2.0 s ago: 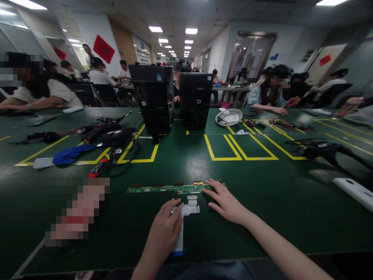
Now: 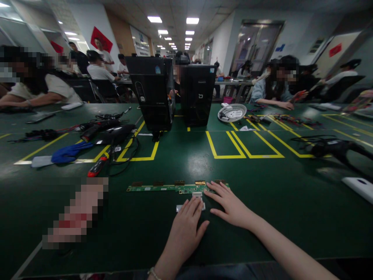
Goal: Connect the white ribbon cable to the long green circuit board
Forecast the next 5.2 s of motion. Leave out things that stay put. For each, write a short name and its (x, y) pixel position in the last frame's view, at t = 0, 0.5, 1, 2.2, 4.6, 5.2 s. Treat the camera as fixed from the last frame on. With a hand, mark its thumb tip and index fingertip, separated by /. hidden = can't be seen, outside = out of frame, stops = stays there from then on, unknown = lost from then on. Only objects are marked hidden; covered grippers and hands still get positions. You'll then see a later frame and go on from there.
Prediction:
long green circuit board: (178, 187) (178, 187) hidden (178, 187) (309, 168) (312, 171)
white ribbon cable: (183, 215) (184, 216) (184, 217) (185, 219) (300, 178) (302, 185)
left hand: (206, 221)/(205, 203) (201, 222)/(205, 203) (201, 221)/(205, 203) (160, 214)/(162, 202) stops

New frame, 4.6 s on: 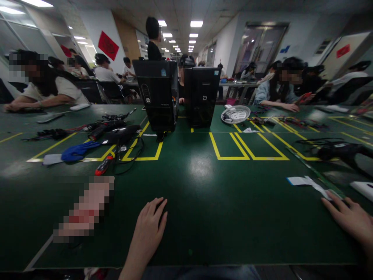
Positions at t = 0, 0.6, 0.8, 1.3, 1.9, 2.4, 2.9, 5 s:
long green circuit board: (315, 171) (318, 173) (322, 177) (322, 177) (322, 177) (322, 177) (322, 177) hidden
white ribbon cable: (305, 181) (308, 188) (308, 188) (275, 192) (186, 226) stops
right hand: (326, 198)/(329, 194) (325, 197)/(328, 197) (324, 197)/(333, 193) (286, 205)/(280, 195) (199, 231)/(189, 218) (199, 232)/(189, 217) (252, 192)/(246, 181) unknown

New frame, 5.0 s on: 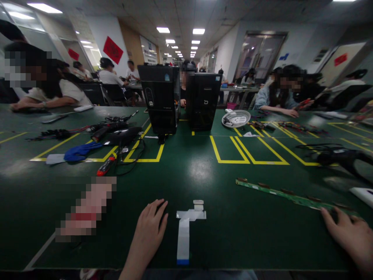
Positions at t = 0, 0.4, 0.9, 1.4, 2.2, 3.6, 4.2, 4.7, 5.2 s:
long green circuit board: hidden (235, 186) (186, 187) (183, 187) (187, 186) stops
white ribbon cable: (184, 229) (184, 229) (184, 229) (184, 229) (199, 215) (186, 213) stops
left hand: (165, 214)/(167, 202) (165, 214)/(167, 202) (164, 214)/(168, 203) (165, 214)/(168, 202) (196, 224)/(201, 211) (205, 221)/(206, 203) (205, 218)/(206, 203) (207, 217)/(206, 203) (204, 219)/(206, 202)

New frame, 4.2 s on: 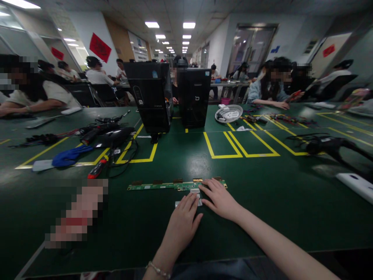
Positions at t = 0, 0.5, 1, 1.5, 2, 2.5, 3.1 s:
left hand: (199, 213)/(200, 199) (202, 212)/(201, 198) (199, 214)/(200, 198) (198, 214)/(202, 198) (195, 209)/(200, 195) (162, 210)/(165, 198) (162, 209)/(166, 197)
right hand: (203, 200)/(199, 187) (204, 194)/(197, 186) (205, 194)/(197, 187) (205, 194)/(197, 187) (204, 195)/(197, 185) (207, 194)/(199, 187) (202, 212)/(194, 196)

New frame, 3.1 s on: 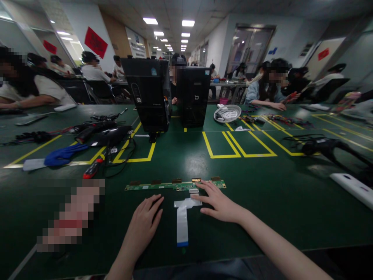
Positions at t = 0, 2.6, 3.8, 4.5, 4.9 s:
long green circuit board: (175, 185) (305, 171) (310, 177) stops
white ribbon cable: (182, 216) (287, 172) (225, 194) (180, 221) (180, 220)
right hand: (201, 212)/(192, 196) (302, 183)/(307, 181) (237, 205)/(230, 191) (197, 234)/(184, 213) (257, 172)/(262, 163)

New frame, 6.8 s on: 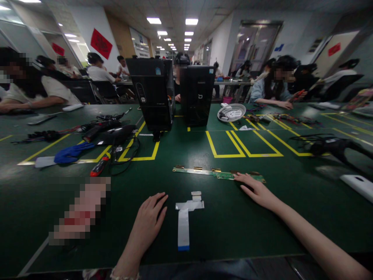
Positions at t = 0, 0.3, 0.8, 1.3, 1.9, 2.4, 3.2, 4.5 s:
long green circuit board: (219, 174) (186, 179) (181, 180) stops
white ribbon cable: (184, 219) (184, 219) (183, 218) (182, 212) (183, 207) stops
left hand: (164, 208)/(168, 196) (164, 208)/(168, 196) (177, 209)/(181, 198) (203, 214)/(203, 200) (205, 211)/(203, 195) (205, 210)/(202, 194) (207, 211)/(202, 194) (209, 206)/(201, 192)
right hand: (241, 187)/(233, 179) (211, 190)/(204, 181) (205, 200)/(198, 186) (208, 195)/(203, 184) (208, 196)/(202, 185) (208, 198)/(202, 184) (207, 200)/(202, 184) (208, 203)/(202, 184)

